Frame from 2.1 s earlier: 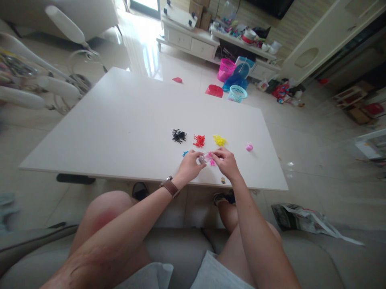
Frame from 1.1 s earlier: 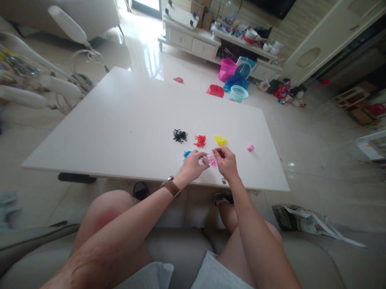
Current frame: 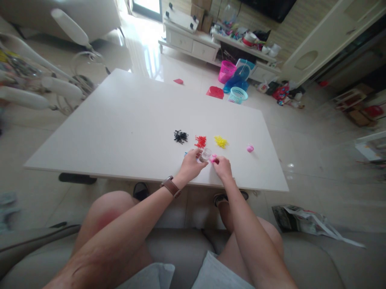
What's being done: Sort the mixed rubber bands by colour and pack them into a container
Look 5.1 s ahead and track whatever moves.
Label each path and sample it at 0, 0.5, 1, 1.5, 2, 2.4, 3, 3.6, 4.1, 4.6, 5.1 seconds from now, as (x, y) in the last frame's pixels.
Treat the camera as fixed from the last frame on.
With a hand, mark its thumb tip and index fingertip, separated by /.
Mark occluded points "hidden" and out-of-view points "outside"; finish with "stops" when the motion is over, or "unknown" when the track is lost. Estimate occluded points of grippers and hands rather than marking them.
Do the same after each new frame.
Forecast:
small clear plastic bottle: (204, 156) (205, 156) (205, 161) (206, 160) (205, 158) (204, 158) (203, 158) (202, 157) (202, 154) (193, 147) (197, 150)
bunch of pink rubber bands: (214, 159) (215, 159) (221, 149) (215, 150) (212, 151) (211, 153) (210, 154) (210, 156) (204, 153) (194, 147) (195, 151)
left hand: (206, 163)/(205, 156) (205, 164)/(205, 157) (206, 167)/(207, 159) (208, 167)/(207, 159) (207, 165)/(207, 157) (206, 165)/(206, 156) (204, 164)/(206, 156) (204, 161)/(206, 154) (205, 158)/(207, 151) (197, 151)/(196, 144) (196, 155)/(200, 147)
right hand: (214, 162)/(212, 163) (217, 157)/(216, 157) (222, 149)/(222, 148) (215, 150)/(215, 150) (213, 152)/(213, 152) (212, 155)/(211, 154) (212, 156)/(211, 156) (212, 156)/(211, 156) (218, 153)/(217, 153) (200, 169)/(201, 170) (210, 157)/(210, 158)

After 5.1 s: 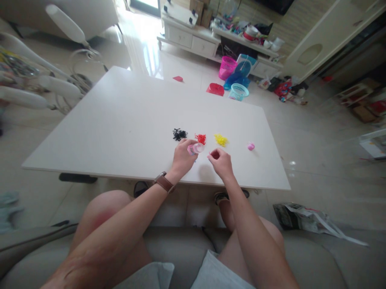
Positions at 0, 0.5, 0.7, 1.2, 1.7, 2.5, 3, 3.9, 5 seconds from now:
small clear plastic bottle: (195, 149) (200, 154) (200, 153) (200, 153) (200, 153) (199, 157) (199, 156) stops
bunch of pink rubber bands: (214, 159) (214, 159) (214, 159) (214, 159) (214, 158) (205, 156) (204, 154) hidden hidden
left hand: (195, 154)/(199, 146) (196, 158)/(202, 150) (196, 159)/(202, 151) (196, 159)/(201, 151) (197, 160)/(202, 152) (195, 159)/(201, 153) (198, 160)/(202, 153) stops
right hand: (209, 156)/(209, 157) (209, 154)/(207, 153) (218, 151)/(217, 150) (213, 161)/(210, 160) (212, 159)/(210, 159) (204, 156)/(206, 157) (207, 156)/(204, 155) (216, 154)/(215, 151) (213, 151)/(214, 151)

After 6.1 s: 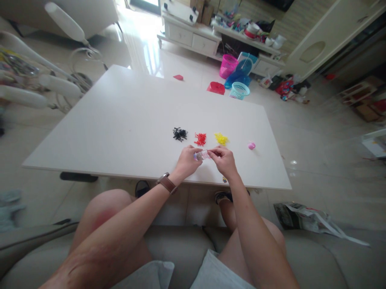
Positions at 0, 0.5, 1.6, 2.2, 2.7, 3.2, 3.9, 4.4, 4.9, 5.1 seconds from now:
small clear plastic bottle: (201, 155) (204, 156) (205, 156) (206, 156) (197, 146) (223, 145) (228, 146) (220, 152) (206, 154) (206, 153)
bunch of pink rubber bands: hidden hidden hidden hidden (208, 155) (208, 155) (214, 158) (208, 150) (202, 140) (204, 140)
left hand: (200, 160)/(204, 152) (202, 162)/(206, 154) (203, 162)/(207, 155) (204, 162)/(207, 155) (200, 154)/(201, 147) (211, 156)/(211, 149) (214, 159)/(215, 161) (208, 152)/(208, 152) (206, 139)/(202, 140) (205, 141)/(204, 142)
right hand: (208, 152)/(207, 153) (210, 149)/(210, 153) (217, 161)/(213, 161) (213, 149)/(216, 147) (214, 151)/(215, 150) (219, 152)/(222, 147) (223, 151)/(227, 148) (217, 159)/(220, 154) (208, 163)/(209, 156) (207, 161)/(208, 155)

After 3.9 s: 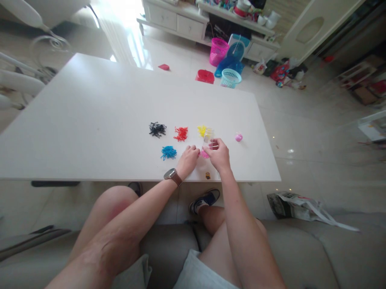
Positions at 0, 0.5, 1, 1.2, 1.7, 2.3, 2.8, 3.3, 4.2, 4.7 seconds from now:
small clear plastic bottle: (209, 140) (202, 147) (186, 150) (186, 149) (185, 148) (187, 148) (188, 147) (190, 146) (189, 146) (183, 144)
bunch of pink rubber bands: (198, 153) (189, 146) (177, 135) (180, 135) (181, 136) (182, 135) (183, 135) (185, 137) (184, 140) (183, 143)
left hand: (198, 155)/(199, 157) (188, 148)/(189, 148) (180, 134)/(177, 135) (181, 137)/(181, 137) (177, 137)/(179, 137) (179, 137)/(182, 137) (180, 138)/(183, 137) (181, 139)/(185, 139) (181, 137)/(183, 139) (183, 145)/(184, 133)
right hand: (203, 146)/(209, 142) (199, 154)/(203, 149) (188, 160)/(189, 152) (187, 157)/(188, 151) (186, 157)/(187, 151) (187, 156)/(189, 150) (188, 155)/(191, 149) (190, 154)/(192, 148) (188, 153)/(190, 147) (183, 148)/(184, 141)

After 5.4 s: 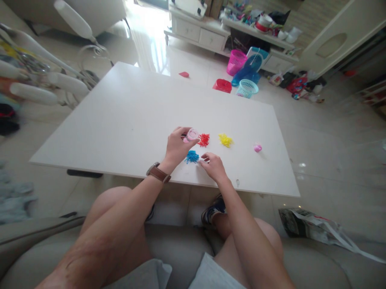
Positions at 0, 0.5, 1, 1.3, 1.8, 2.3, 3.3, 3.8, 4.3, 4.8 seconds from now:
small clear plastic bottle: (191, 136) (180, 136) (191, 148) (195, 152) (197, 151) (198, 151) (196, 142) (190, 140) (195, 151) (195, 153)
bunch of blue rubber bands: (192, 157) (189, 156) (197, 150) (199, 152) (199, 148) (198, 150) (193, 142) hidden hidden hidden
bunch of blue rubber bands: hidden hidden (192, 158) hidden hidden hidden (195, 162) (194, 156) (201, 150) (199, 151)
left hand: (198, 140)/(195, 132) (186, 141)/(184, 134) (190, 152)/(193, 145) (193, 154)/(198, 149) (197, 155)/(202, 150) (198, 156)/(202, 152) (199, 146)/(199, 139) (192, 145)/(192, 138) (188, 153)/(195, 149) (192, 155)/(198, 151)
right hand: (201, 161)/(200, 159) (194, 157)/(193, 156) (200, 150)/(202, 150) (201, 152)/(203, 151) (203, 150)/(202, 151) (203, 152)/(200, 150) (194, 164)/(191, 161) (197, 159)/(195, 160) (202, 152)/(201, 156) (201, 155)/(199, 158)

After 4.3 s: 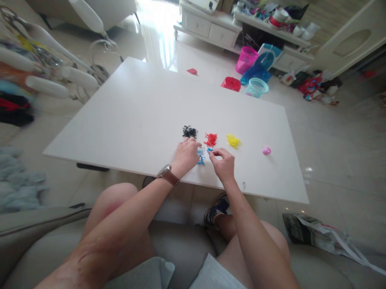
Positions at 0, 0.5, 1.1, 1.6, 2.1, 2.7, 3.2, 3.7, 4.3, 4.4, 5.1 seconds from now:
small clear plastic bottle: (201, 151) (202, 153) (203, 152) (205, 151) (206, 149) (206, 148) (212, 147) (219, 145) (220, 146) (217, 147) (211, 154)
bunch of blue rubber bands: (210, 150) (207, 151) (205, 152) (207, 151) (206, 149) (207, 147) (212, 147) (219, 150) (221, 151) (219, 152) (216, 157)
bunch of blue rubber bands: (200, 160) (200, 160) (200, 160) (200, 160) (200, 160) (200, 160) (200, 160) (201, 155) (201, 153) (200, 152) (198, 151)
left hand: (195, 152)/(202, 148) (199, 155)/(204, 151) (201, 154)/(206, 151) (203, 153)/(209, 150) (206, 151)/(211, 146) (207, 151)/(213, 144) (210, 151)/(215, 136) (197, 159)/(202, 153) (195, 152)/(198, 153) (195, 150)/(198, 151) (194, 149)/(199, 151)
right hand: (210, 152)/(209, 156) (208, 155)/(206, 158) (207, 157)/(205, 158) (212, 154)/(209, 154) (212, 153)/(210, 148) (209, 155)/(212, 144) (210, 152)/(214, 144) (213, 150)/(220, 145) (214, 151)/(219, 145) (213, 152)/(218, 146) (214, 158)/(211, 150)

